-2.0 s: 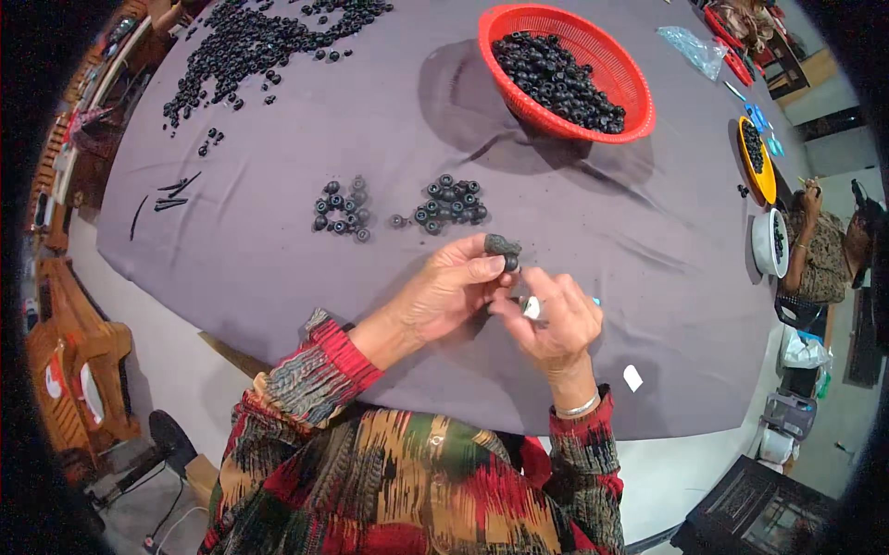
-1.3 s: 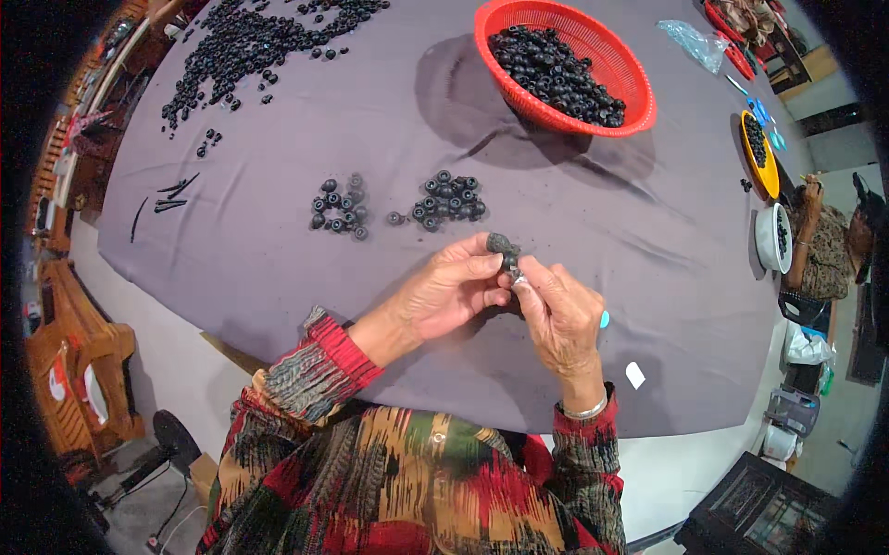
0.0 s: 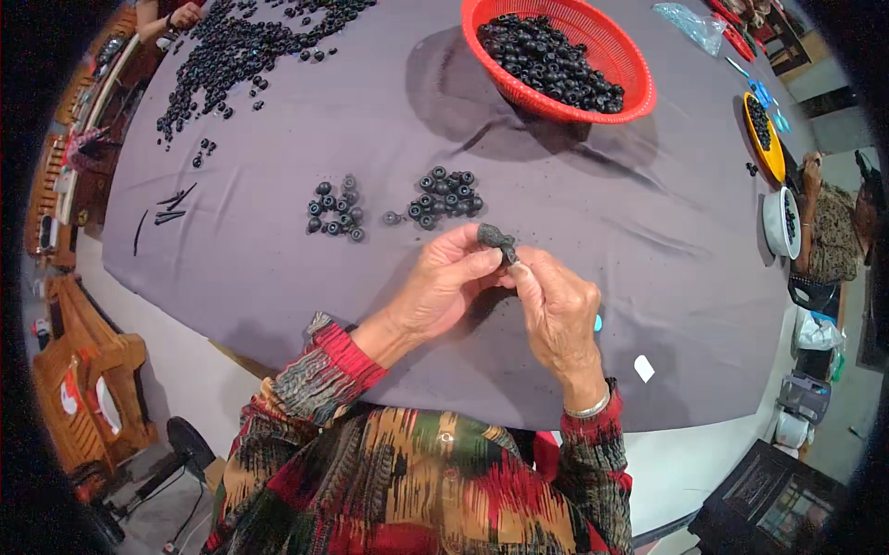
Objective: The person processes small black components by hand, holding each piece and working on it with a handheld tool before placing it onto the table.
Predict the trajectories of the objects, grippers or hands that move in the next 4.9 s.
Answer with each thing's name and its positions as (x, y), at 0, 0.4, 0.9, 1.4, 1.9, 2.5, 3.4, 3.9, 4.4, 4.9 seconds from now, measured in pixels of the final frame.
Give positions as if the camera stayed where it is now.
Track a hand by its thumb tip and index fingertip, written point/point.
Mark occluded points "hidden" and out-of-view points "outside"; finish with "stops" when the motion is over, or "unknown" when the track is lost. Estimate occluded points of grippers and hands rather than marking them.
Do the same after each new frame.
small knife with white wrap and blue handle: (518, 269) (590, 327) (561, 272) (508, 296) (541, 257) (543, 261) (546, 300) (516, 288) (506, 287) (504, 279)
small black round component: (389, 218) (389, 218) (389, 218) (389, 218) (389, 218) (431, 238) (510, 277) (499, 253) hidden hidden
left hand: (496, 251)/(501, 241) (500, 249)/(507, 238) (497, 243)/(507, 240) (479, 243)/(479, 237) (338, 202)/(333, 188) (405, 207)/(407, 198) (502, 266)/(509, 281) (490, 244)/(502, 256) (395, 232)/(388, 234) (410, 215)/(410, 189)
right hand: (521, 265)/(518, 258) (522, 244)/(521, 257) (540, 256)/(546, 237) (512, 266)/(503, 252) (537, 251)/(539, 245) (538, 253)/(543, 247) (509, 284)/(519, 267) (512, 264)/(514, 245) (504, 277)/(502, 272) (504, 272)/(502, 267)

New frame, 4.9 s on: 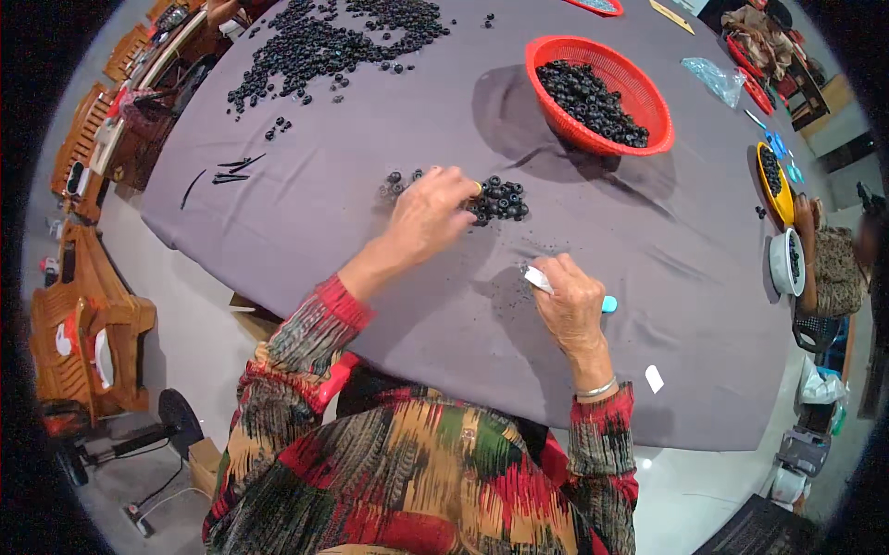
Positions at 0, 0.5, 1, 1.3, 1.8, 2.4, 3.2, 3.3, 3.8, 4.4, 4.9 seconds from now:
small knife with white wrap and blue handle: (539, 280) (559, 297) (569, 293) (571, 297) (561, 305) (563, 280) (555, 278) (554, 277) (550, 276) (622, 318) (550, 279)
small black round component: hidden (537, 264) (553, 274) (553, 269) (548, 265) (545, 255) (545, 260) (544, 260) (542, 260) hidden hidden
left hand: (466, 214)/(470, 192) (532, 269)/(537, 242) (548, 264)/(553, 260) (543, 262)/(550, 254) (542, 261)/(549, 259) (536, 249)/(545, 245) (532, 253)/(542, 250) (532, 253)/(542, 250) (529, 253)/(539, 252) (545, 258)/(549, 258) (542, 248)/(548, 245)
right hand: (539, 275)/(539, 268) (548, 279)/(555, 255) (543, 287)/(554, 254) (548, 281)/(556, 252) (555, 276)/(555, 260) (550, 286)/(565, 257) (556, 280)/(559, 260) (555, 280)/(559, 261) (550, 278)/(555, 262) (561, 249)/(558, 254) (530, 277)/(551, 242)

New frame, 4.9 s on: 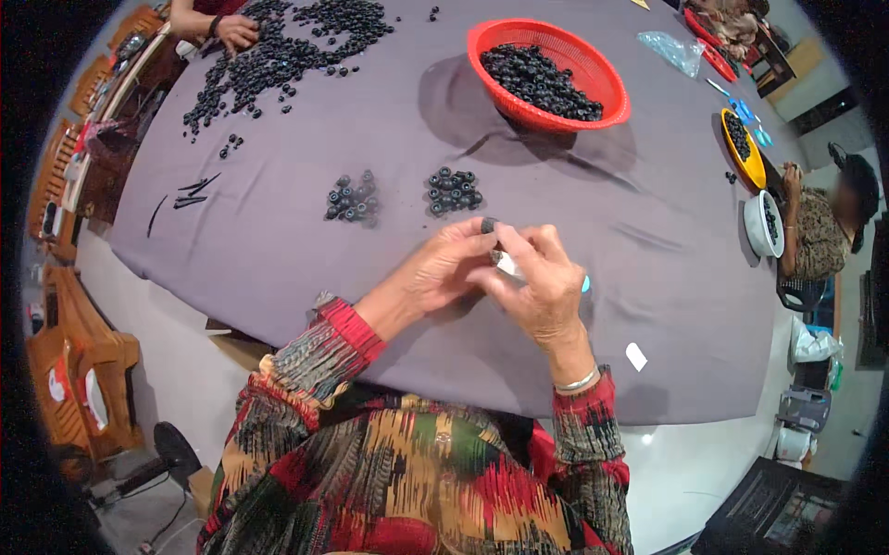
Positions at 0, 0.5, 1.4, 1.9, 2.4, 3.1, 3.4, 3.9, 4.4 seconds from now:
small knife with white wrap and blue handle: (508, 265) (499, 262) (506, 236) (510, 231) (542, 218) (548, 225) (543, 233) (549, 227) (564, 225)
left hand: (496, 235)/(503, 231) (478, 231)/(482, 228) (496, 226)/(494, 189) (466, 175)/(458, 161) (494, 191)/(501, 188) (520, 200)/(499, 151) (519, 209)/(506, 161) (485, 211)/(486, 166) (496, 251)/(495, 198)
right hand: (488, 266)/(505, 227) (494, 248)/(499, 234) (504, 234)/(512, 227) (509, 236)/(522, 232) (537, 224)/(554, 210) (536, 228)/(551, 217) (534, 233)/(547, 222) (538, 229)/(548, 219) (558, 222)/(566, 213)

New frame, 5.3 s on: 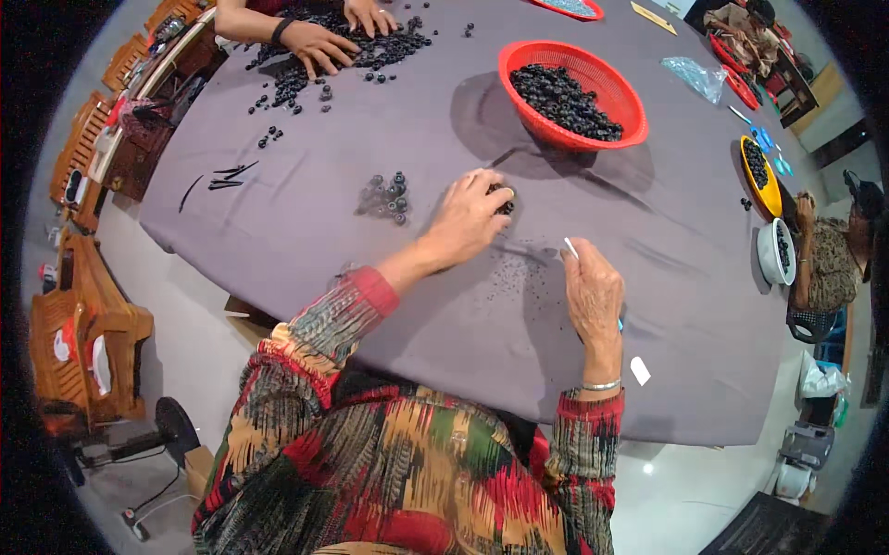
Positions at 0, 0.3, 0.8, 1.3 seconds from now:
small knife with white wrap and blue handle: (572, 250) (573, 259) (539, 235) (548, 260)
left hand: (502, 219)/(506, 189) (516, 243)/(525, 213) (479, 205)/(477, 185) (516, 247)/(524, 228)
right hand: (572, 253)/(574, 246) (571, 261)/(572, 250) (543, 234)/(538, 220) (533, 252)/(528, 232)

